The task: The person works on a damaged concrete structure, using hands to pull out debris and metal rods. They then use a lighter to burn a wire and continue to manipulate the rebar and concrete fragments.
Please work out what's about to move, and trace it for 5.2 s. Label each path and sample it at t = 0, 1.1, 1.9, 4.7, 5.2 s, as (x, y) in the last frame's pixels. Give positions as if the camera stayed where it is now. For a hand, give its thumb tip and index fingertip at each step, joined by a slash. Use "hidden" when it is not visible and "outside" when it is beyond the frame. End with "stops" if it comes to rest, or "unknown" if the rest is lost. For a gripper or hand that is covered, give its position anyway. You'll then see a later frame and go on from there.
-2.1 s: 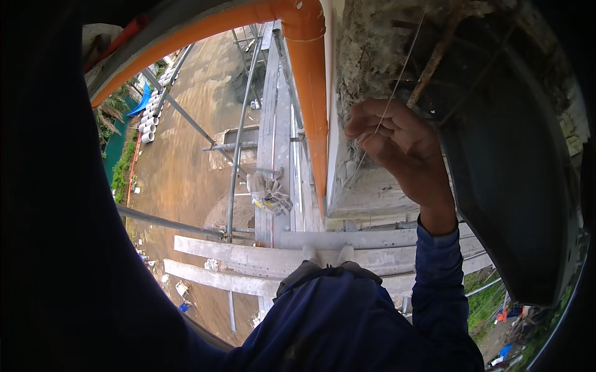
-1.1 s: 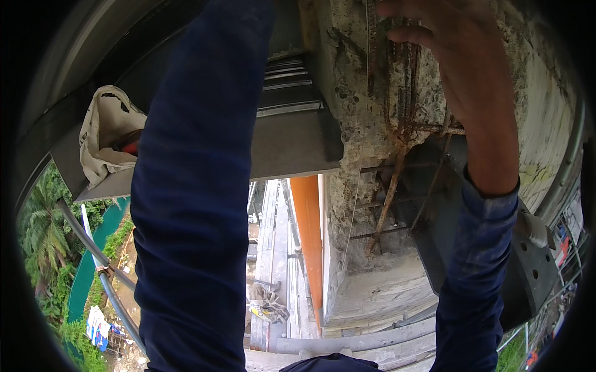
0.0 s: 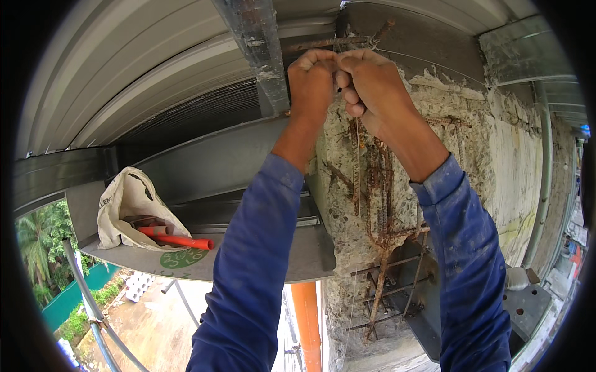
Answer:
thin white string line: (359, 149) (364, 160) (359, 165) (343, 312) (339, 318)
left hand: (331, 64)/(338, 60) (328, 44)/(333, 38) (332, 60)/(343, 59) unknown
right hand: (341, 59)/(338, 63) (344, 48)/(339, 52) (341, 51)/(335, 54) (373, 274)/(353, 265) (346, 285)/(344, 270)

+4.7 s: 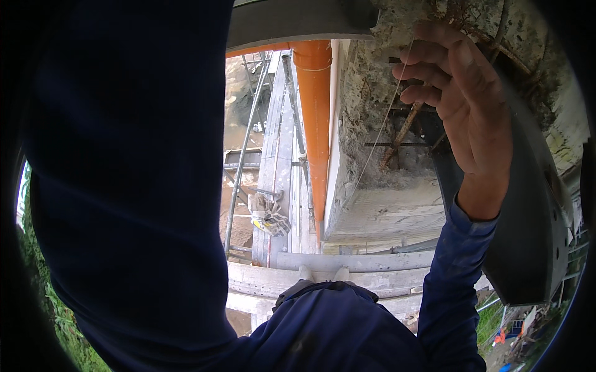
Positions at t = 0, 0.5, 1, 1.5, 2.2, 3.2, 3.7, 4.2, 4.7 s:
thin white string line: (389, 110) (383, 120) (405, 4) hidden hidden hidden hidden hidden hidden
right hand: (466, 49)/(415, 28) (418, 43)/(399, 28) unknown

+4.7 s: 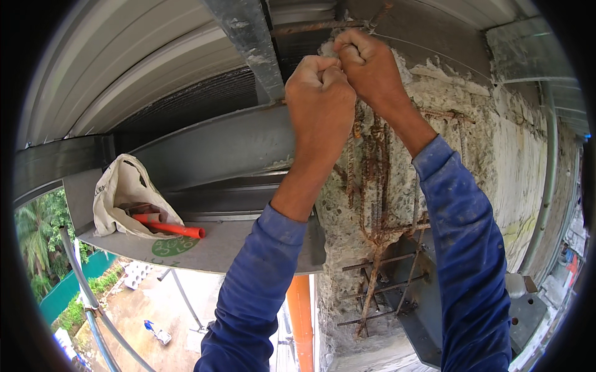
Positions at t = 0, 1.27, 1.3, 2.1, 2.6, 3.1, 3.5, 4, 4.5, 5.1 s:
thin white string line: (348, 167) (341, 163) (340, 163) (371, 160) (377, 159) (376, 165) (358, 164) (349, 183) (358, 190) (362, 186)
left hand: (334, 69)/(339, 67) (332, 39)/(338, 35) (330, 40)/(337, 36) (327, 37)/(333, 35) (326, 26)/(331, 21) (333, 49)/(345, 46) (333, 61)/(343, 58) (329, 63)/(338, 61) (332, 69)/(340, 66) (332, 85)/(339, 80)
right hand: (343, 47)/(338, 52) (339, 68)/(330, 76) (337, 69)/(327, 76) (348, 47)/(345, 50) (348, 39)/(345, 42) (346, 37)/(344, 39) (342, 41)/(338, 44) (348, 104)/(341, 103) (352, 96)/(343, 96) (357, 79)/(348, 79)

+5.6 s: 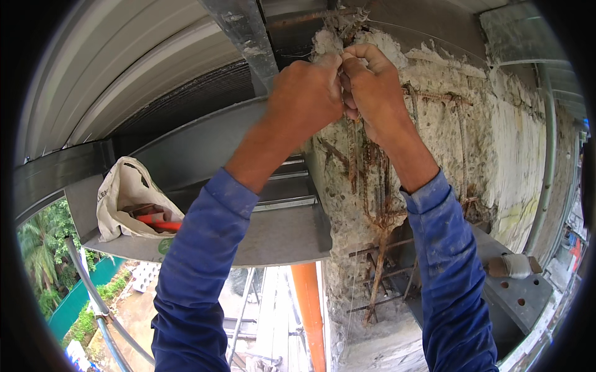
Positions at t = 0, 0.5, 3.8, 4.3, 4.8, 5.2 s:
thin white string line: (363, 172) (350, 210) (342, 294) (342, 292) (343, 253) (342, 157)
left hand: (327, 78)/(333, 71) (326, 75)/(317, 69) unknown
right hand: (346, 59)/(339, 62) (368, 74)/(357, 76) (368, 155)/(361, 160) (369, 153)/(363, 158) (366, 136)/(356, 137) (353, 59)/(344, 64)

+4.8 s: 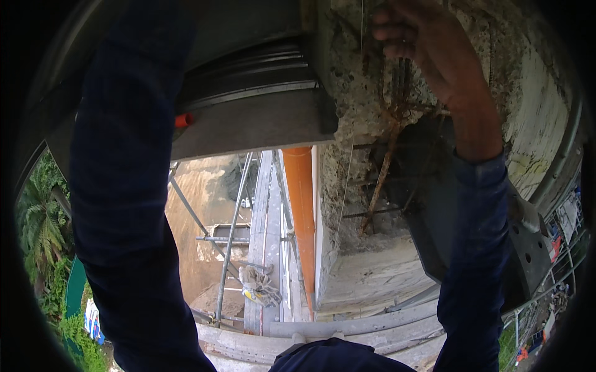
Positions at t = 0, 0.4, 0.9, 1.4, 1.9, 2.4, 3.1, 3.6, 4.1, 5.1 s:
thin white string line: (354, 135) (363, 13) (362, 10) (378, 8) (386, 16) (381, 9) (382, 5) (378, 6) (371, 9) (383, 25)
right hand: outside/(381, 0) outside unknown

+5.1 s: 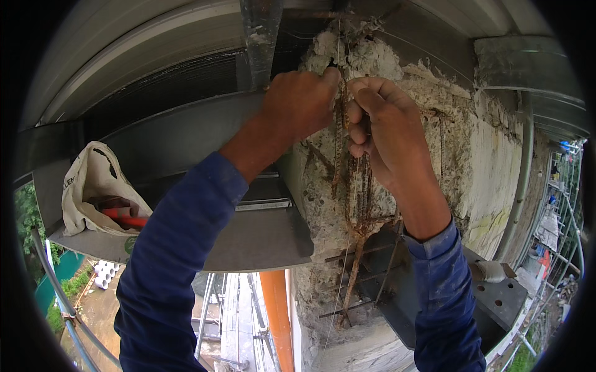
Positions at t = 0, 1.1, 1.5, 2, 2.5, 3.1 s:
thin white string line: (348, 167) (364, 160) (369, 159) (361, 158) (348, 161) (353, 165)
left hand: (323, 95)/(327, 77) (330, 95)/(330, 85) (336, 97)/(338, 89) (323, 108)/(323, 98) (327, 119)/(328, 105) (326, 121)/(327, 106)
right hand: (361, 91)/(350, 96) (361, 56)/(352, 59) (361, 36)/(354, 37) (352, 36)/(342, 37) (346, 34)/(343, 34) (349, 41)/(344, 39)

